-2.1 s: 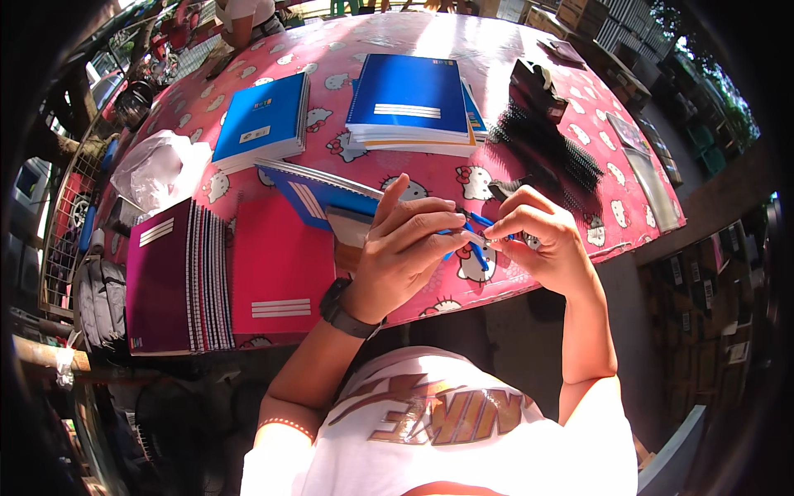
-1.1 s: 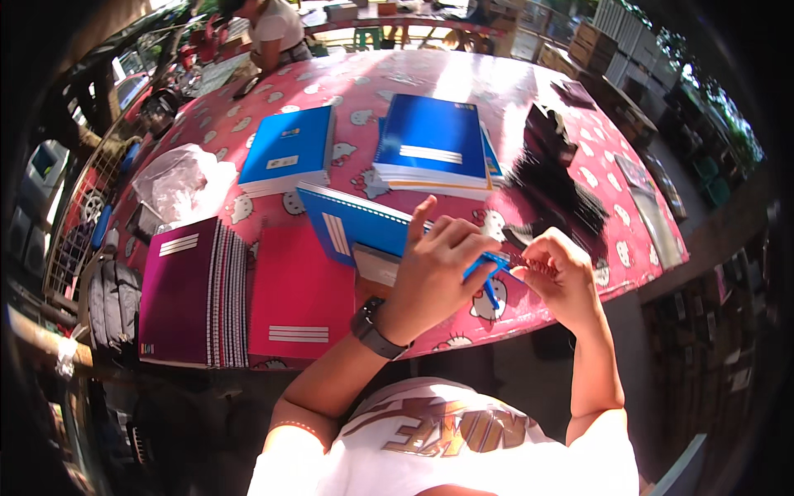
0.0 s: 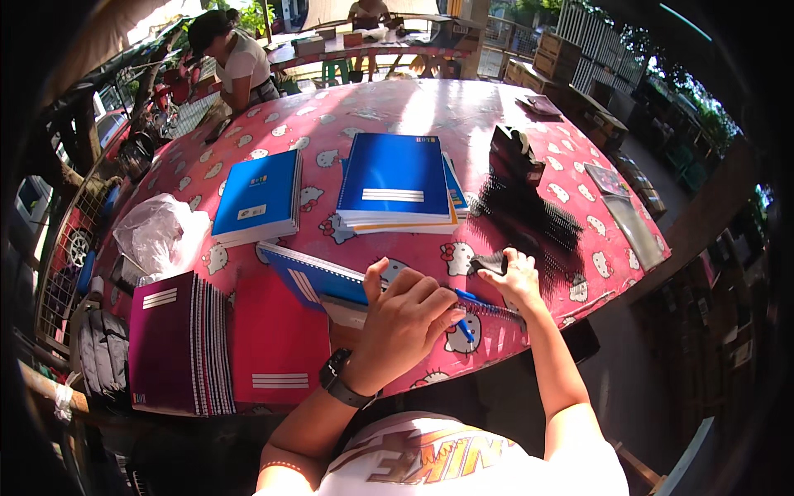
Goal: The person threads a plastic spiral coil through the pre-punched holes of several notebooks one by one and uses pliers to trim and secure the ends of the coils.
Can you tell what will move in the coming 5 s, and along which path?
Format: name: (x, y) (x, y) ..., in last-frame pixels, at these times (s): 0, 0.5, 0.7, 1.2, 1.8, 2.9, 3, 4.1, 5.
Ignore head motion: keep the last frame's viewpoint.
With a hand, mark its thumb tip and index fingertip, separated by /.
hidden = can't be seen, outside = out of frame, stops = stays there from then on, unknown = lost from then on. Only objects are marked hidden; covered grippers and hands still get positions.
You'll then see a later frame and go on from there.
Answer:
light blue punched notebook: (335, 285) (338, 284) (335, 281) (333, 283) (331, 289) (379, 297) (380, 296) (365, 300) (369, 287)
black plastic spiral coil: (490, 311) (517, 327) (544, 319) (519, 324) (514, 324) (484, 305) (480, 301) (437, 302) (419, 277)
black coil-rolling pad: (490, 263) (520, 297) (538, 306) (479, 278) (457, 279) (413, 273) (416, 252) (353, 278) (315, 263)
left hand: (461, 313)/(449, 307) (462, 309)/(456, 297) (466, 311)/(464, 296) (466, 309)/(461, 295) (443, 309)/(421, 293) (406, 295)/(377, 269) (408, 295)/(378, 266) (389, 292)/(331, 221) (313, 261)/(281, 230)
right hand: (482, 275)/(506, 253) (544, 302)/(514, 283) (562, 314)/(531, 291) (469, 289)/(485, 265) (487, 284)/(465, 277) (456, 262)/(431, 264) (448, 259)/(435, 251) (418, 242)/(386, 239) (376, 236)/(367, 232)

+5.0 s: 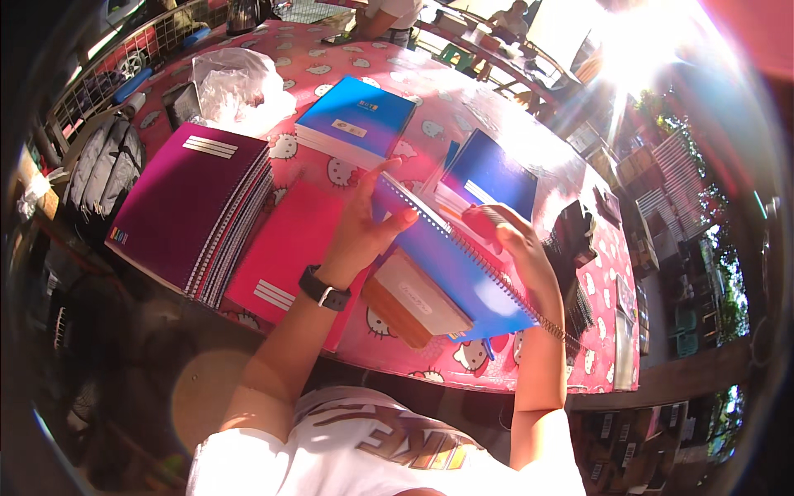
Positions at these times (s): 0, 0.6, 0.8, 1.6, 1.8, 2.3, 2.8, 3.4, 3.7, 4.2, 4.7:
light blue punched notebook: (449, 267) (448, 263) (448, 262) (439, 266) (439, 268) (454, 268) (467, 255) (465, 254) (469, 250) (474, 256) (478, 243)
black plastic spiral coil: (502, 285) (494, 280) (488, 266) (471, 269) (469, 259) (468, 244) (488, 235) (486, 232) (484, 229) (488, 233) (493, 215)
black coil-rolling pad: (481, 223) (470, 224) (483, 208) (433, 198) (436, 197) (546, 290) (538, 324) stops
blue-handled pliers: (488, 348) (488, 348) (488, 348) (488, 348) (488, 348) (488, 348) (488, 348) (489, 330) (431, 283) (424, 302) (241, 310)
left hand: (416, 212)/(399, 164) (421, 214)/(403, 162) (412, 209)/(400, 165) (402, 202)/(393, 166) (403, 203)/(396, 167) (409, 230)/(401, 213) (430, 240)/(418, 228) (429, 240)/(422, 230) (426, 242)/(425, 221) (429, 249)/(428, 230) (438, 220)/(413, 231)
right hand: (502, 232)/(474, 220) (512, 217)/(467, 199) (495, 211)/(456, 192) (469, 194)/(441, 183) (459, 186)/(434, 182) (539, 293)/(556, 282) (470, 341)/(507, 321) (475, 356)/(495, 320) (422, 321)/(455, 275) (419, 326)/(444, 289) (387, 335)/(388, 318)

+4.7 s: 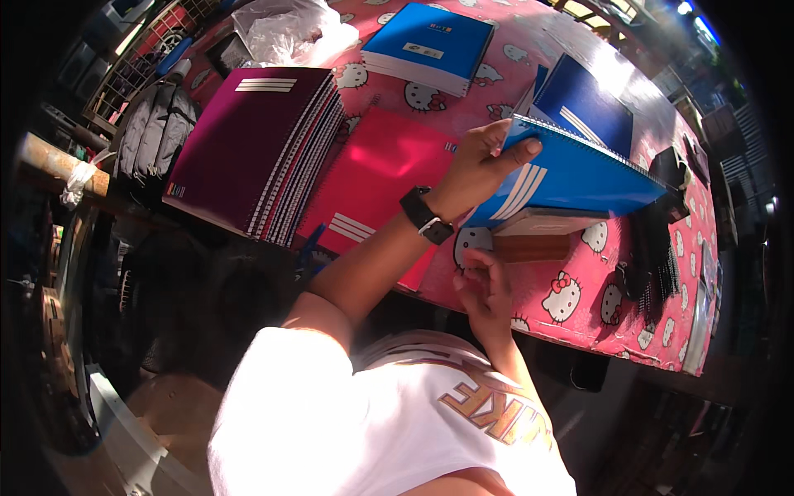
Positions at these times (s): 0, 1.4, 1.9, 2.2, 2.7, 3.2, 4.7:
light blue punched notebook: (573, 177) (557, 186) stops
black plastic spiral coil: (593, 145) (588, 166) (588, 166) (588, 166) (587, 169) stops
blue-handled pliers: (310, 252) (384, 289) (514, 256) (510, 246) (511, 222) (511, 225) (509, 217)
left hand: (531, 147)/(502, 158) (430, 223)/(421, 176) (517, 275)/(510, 264) (505, 247)/(499, 233) (497, 168)/(502, 147) (498, 173)/(499, 155) (503, 171)/(506, 148)
right hand: (472, 276)/(474, 257) (472, 299)/(453, 278) (462, 306)/(538, 237) (480, 282)/(539, 216) (495, 257)/(540, 196) (497, 272)/(537, 209) (503, 242)/(504, 197)

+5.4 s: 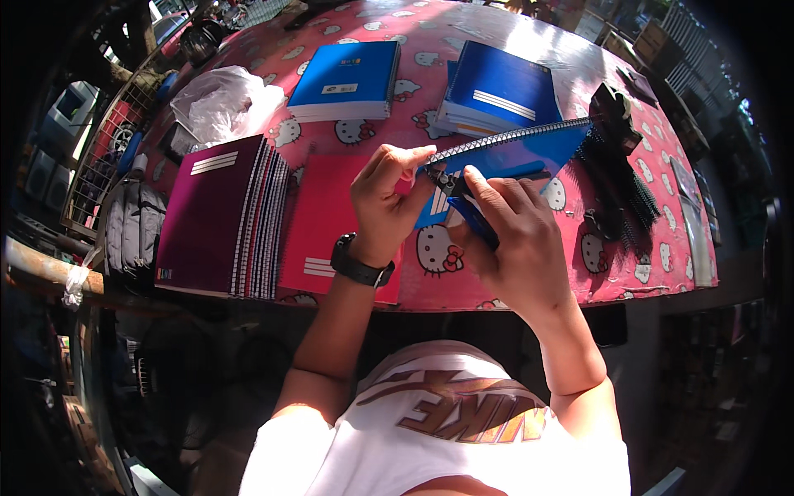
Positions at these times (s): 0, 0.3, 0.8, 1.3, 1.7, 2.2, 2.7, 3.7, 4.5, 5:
light blue punched notebook: (506, 157) (496, 159) (507, 162) (510, 162) (503, 161) (497, 164) (506, 162) (163, 250) (211, 218) (213, 222)
black plastic spiral coil: (509, 135) (508, 141) (510, 138) (516, 141) (510, 138) (508, 137) (519, 124) (100, 269) (160, 213) (160, 213)
blue-handled pliers: (465, 205) (474, 195) (465, 203) (476, 203) (472, 204) (483, 210) (572, 251) stops
left hand: (430, 173)/(431, 151) (437, 175)/(440, 151) (436, 170)/(430, 156) (438, 176)/(436, 159) (432, 174)/(433, 156) (432, 167)/(428, 145) (415, 152)/(411, 133) (126, 258)/(103, 248) (155, 263)/(154, 251) (157, 276)/(156, 263)
right hand: (473, 229)/(471, 173) (494, 217)/(479, 161) (468, 230)/(456, 191) (488, 225)/(474, 173) (477, 217)/(455, 201) (477, 239)/(476, 195) (566, 223)/(579, 197) (122, 193)/(97, 190) (258, 125)/(258, 133) (305, 215)/(300, 196)

